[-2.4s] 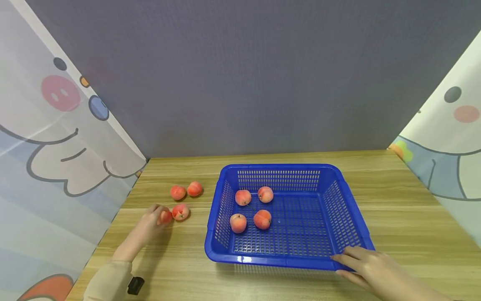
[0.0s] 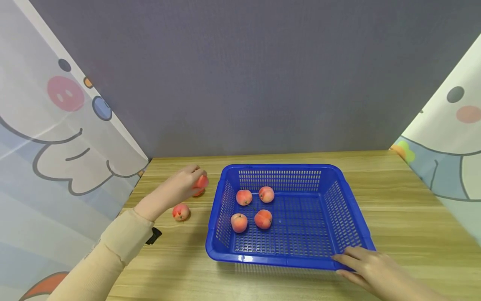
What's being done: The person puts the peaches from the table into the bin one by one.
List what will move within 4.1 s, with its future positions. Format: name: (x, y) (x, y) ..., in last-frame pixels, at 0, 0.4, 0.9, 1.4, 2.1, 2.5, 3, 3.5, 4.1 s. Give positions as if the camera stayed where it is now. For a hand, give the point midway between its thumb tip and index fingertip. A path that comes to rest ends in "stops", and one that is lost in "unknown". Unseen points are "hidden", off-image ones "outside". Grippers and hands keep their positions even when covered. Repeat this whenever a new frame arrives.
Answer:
red-pink peach: (201, 181) (221, 176) (251, 171) (273, 175) (286, 181) (289, 186) (291, 190) (291, 194) (290, 196)
left hand: (200, 185) (221, 179) (253, 175) (276, 178) (290, 184) (294, 189) (296, 193) (294, 197) (294, 198)

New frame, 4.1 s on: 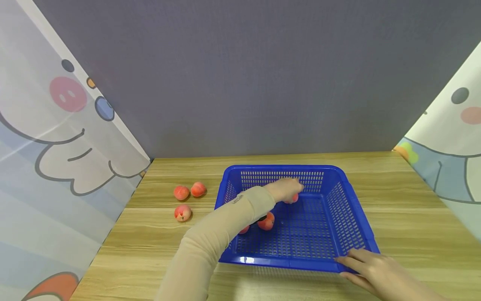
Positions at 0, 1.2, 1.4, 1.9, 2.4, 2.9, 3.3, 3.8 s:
left hand: (297, 199) (298, 201) (298, 201) (302, 201) (303, 195) (297, 190) (285, 181) (256, 166)

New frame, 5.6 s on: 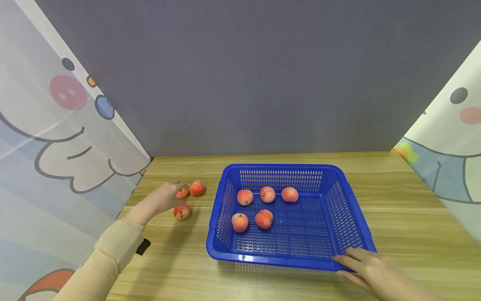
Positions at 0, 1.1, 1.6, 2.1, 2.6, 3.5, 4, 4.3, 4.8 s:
pale pink peach: (182, 212) (182, 212) (183, 210) (184, 210) (184, 210) (184, 199) (189, 193) (193, 189) (205, 180)
left hand: (181, 200) (180, 214) (182, 213) (183, 214) (183, 214) (182, 204) (184, 199) (191, 193) (204, 185)

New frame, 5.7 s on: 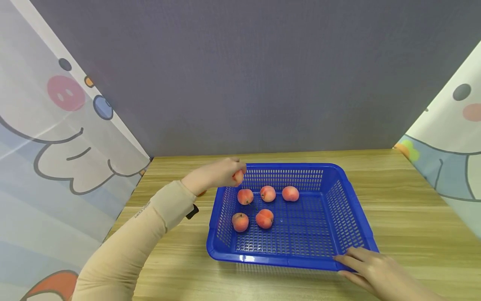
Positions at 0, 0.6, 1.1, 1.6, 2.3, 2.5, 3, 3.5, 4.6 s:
pale pink peach: (238, 176) (260, 179) (275, 186) (286, 196) (295, 206) (296, 209) (295, 213) (294, 217) (293, 219)
left hand: (236, 179) (262, 182) (276, 190) (290, 198) (298, 209) (298, 212) (298, 217) (296, 219) (298, 223)

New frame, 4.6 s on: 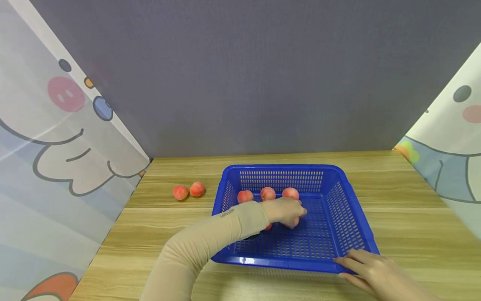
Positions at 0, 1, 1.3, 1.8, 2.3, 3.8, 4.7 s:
left hand: (298, 225) (300, 230) (300, 227) (297, 216) (283, 198) (217, 174) (187, 183)

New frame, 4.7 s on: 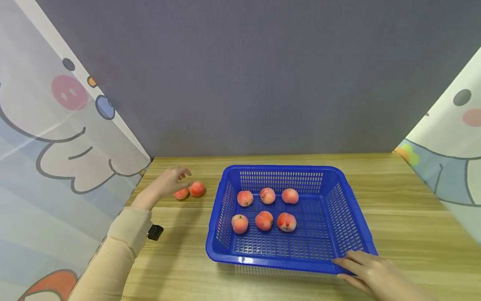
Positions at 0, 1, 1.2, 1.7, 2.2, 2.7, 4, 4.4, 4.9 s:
red-orange peach: (181, 193) (181, 193) (181, 193) (181, 193) (182, 191) (182, 191) (185, 175) (190, 171) (201, 167)
left hand: (187, 182) (180, 187) (180, 187) (180, 189) (181, 191) (180, 192) (183, 179) (189, 173) (199, 169)

